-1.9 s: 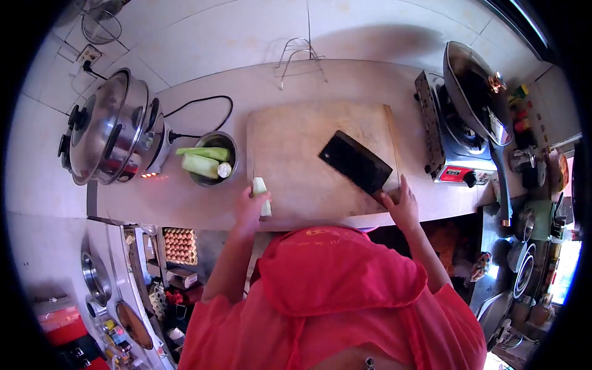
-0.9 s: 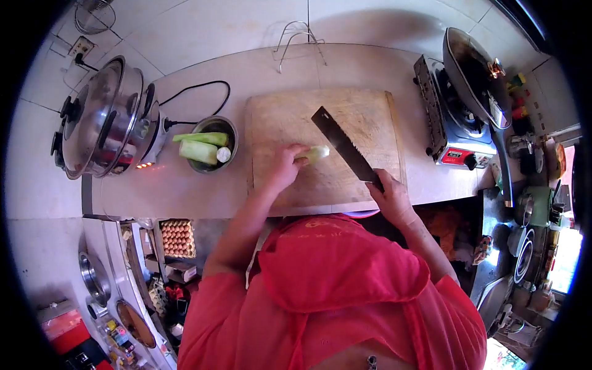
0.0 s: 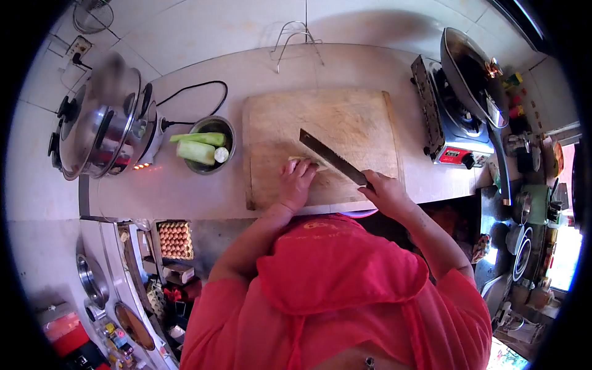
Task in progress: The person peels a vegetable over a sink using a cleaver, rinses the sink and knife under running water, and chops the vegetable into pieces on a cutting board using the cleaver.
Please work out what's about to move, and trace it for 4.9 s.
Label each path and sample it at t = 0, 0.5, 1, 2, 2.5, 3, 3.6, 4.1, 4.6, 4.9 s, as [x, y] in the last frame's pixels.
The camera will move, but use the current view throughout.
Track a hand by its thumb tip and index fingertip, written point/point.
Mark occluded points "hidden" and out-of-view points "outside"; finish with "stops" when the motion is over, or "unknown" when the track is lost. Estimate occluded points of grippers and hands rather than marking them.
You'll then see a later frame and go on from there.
black cleaver: [337, 162] [332, 170] [346, 156] [336, 168] [332, 171] [340, 152] [330, 167] [334, 169] [340, 147] [337, 157]
slim peeled pale green vegetable piece: [306, 164] [306, 165] [304, 146] [308, 162] [301, 168] [308, 153] [304, 164] [293, 172] [313, 154] [314, 162]
left hand: [310, 177]/[316, 166] [307, 178]/[311, 169] [304, 157]/[308, 145] [304, 172]/[306, 167] [297, 180]/[298, 166] [306, 161]/[311, 152] [304, 175]/[305, 168] [296, 182]/[298, 171] [310, 165]/[313, 154] [307, 172]/[312, 161]
right hand: [362, 189]/[366, 179] [359, 199]/[357, 183] [365, 188]/[365, 168] [356, 196]/[358, 182] [355, 200]/[356, 186] [359, 187]/[363, 175] [353, 198]/[356, 186] [355, 197]/[357, 185] [359, 189]/[362, 175] [358, 194]/[361, 183]

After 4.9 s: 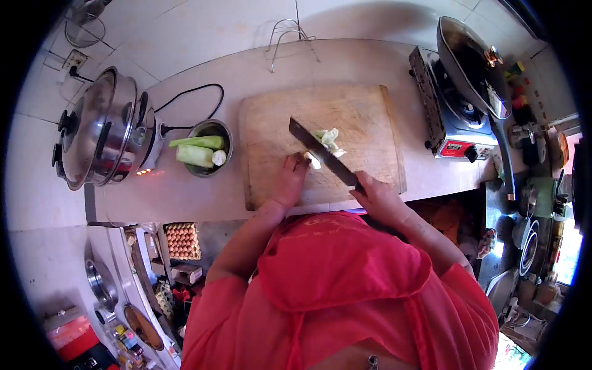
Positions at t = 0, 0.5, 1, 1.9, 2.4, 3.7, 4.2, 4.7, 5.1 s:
black cleaver: [327, 157] [324, 166] [332, 156] [325, 168] [327, 157] [327, 154] [324, 155] [321, 168] [331, 154]
peeled vegetable piece with white cut end: [219, 158] [219, 158] [219, 158] [219, 158] [217, 157] [300, 158] [299, 161] [297, 166] [304, 155]
left hand: [303, 171]/[308, 161] [297, 177]/[300, 169] [297, 176]/[300, 167] [303, 175]/[306, 167] [221, 155]/[212, 147] [298, 162]/[300, 154] [296, 168]/[299, 160] [289, 174]/[295, 165] [296, 164]/[301, 156]

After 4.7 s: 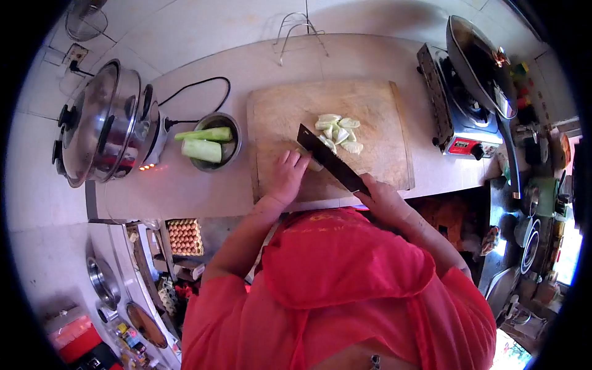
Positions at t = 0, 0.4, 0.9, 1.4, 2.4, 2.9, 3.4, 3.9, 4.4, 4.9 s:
black cleaver: [333, 163] [344, 149] [336, 156] [332, 160] [343, 154] [333, 169] [327, 172] [345, 153] [338, 158] [330, 168]
peeled vegetable piece with white cut end: [308, 161] [316, 150] [316, 156] [311, 160] [311, 154] [307, 164] [307, 171] [309, 158] [311, 156] [308, 165]
left hand: [300, 169]/[306, 159] [307, 159]/[313, 151] [310, 165]/[312, 156] [308, 172]/[312, 163] [306, 164]/[312, 156] [306, 173]/[308, 163] [303, 181]/[308, 171] [305, 168]/[305, 158] [308, 166]/[310, 159] [305, 175]/[308, 166]
right hand: [358, 194]/[363, 183] [366, 184]/[371, 173] [363, 190]/[370, 181] [360, 196]/[367, 187] [368, 187]/[373, 178] [358, 198]/[364, 188] [357, 204]/[361, 193] [368, 185]/[373, 175] [362, 192]/[368, 181] [357, 198]/[362, 188]

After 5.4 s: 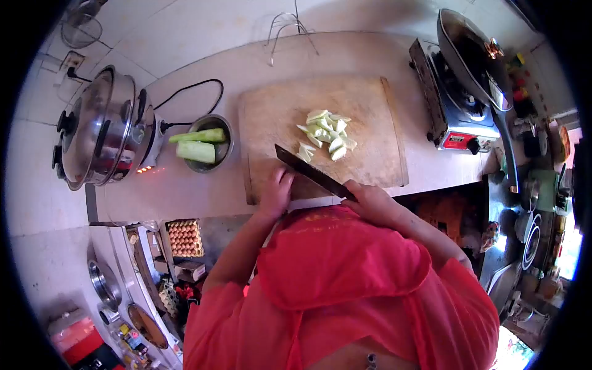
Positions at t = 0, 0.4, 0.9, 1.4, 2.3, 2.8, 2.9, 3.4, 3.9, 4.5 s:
black cleaver: [314, 174] [307, 177] [317, 161] [340, 133] [357, 161] [344, 161] [341, 156] [314, 163] [327, 152] [322, 162]
thick peeled pale green vegetable piece: [195, 152] [195, 152] [195, 152] [195, 152] [195, 152] [195, 152] [195, 152] [198, 142] [285, 154] [284, 163]
left hand: [291, 179]/[293, 170] [289, 185]/[290, 178] [289, 167]/[285, 160] [274, 173]/[273, 169] [362, 167]/[362, 136] [270, 123]/[266, 111] [214, 133]/[216, 120] [205, 152]/[200, 133] [298, 167]/[293, 144] [294, 177]/[293, 160]
right hand: [345, 203]/[350, 193] [342, 205]/[345, 194] [349, 193]/[352, 181] [366, 158]/[368, 151] [392, 181]/[382, 167] [389, 185]/[382, 170] [385, 184]/[379, 168] [348, 189]/[346, 173] [352, 186]/[355, 168] [352, 192]/[352, 177]

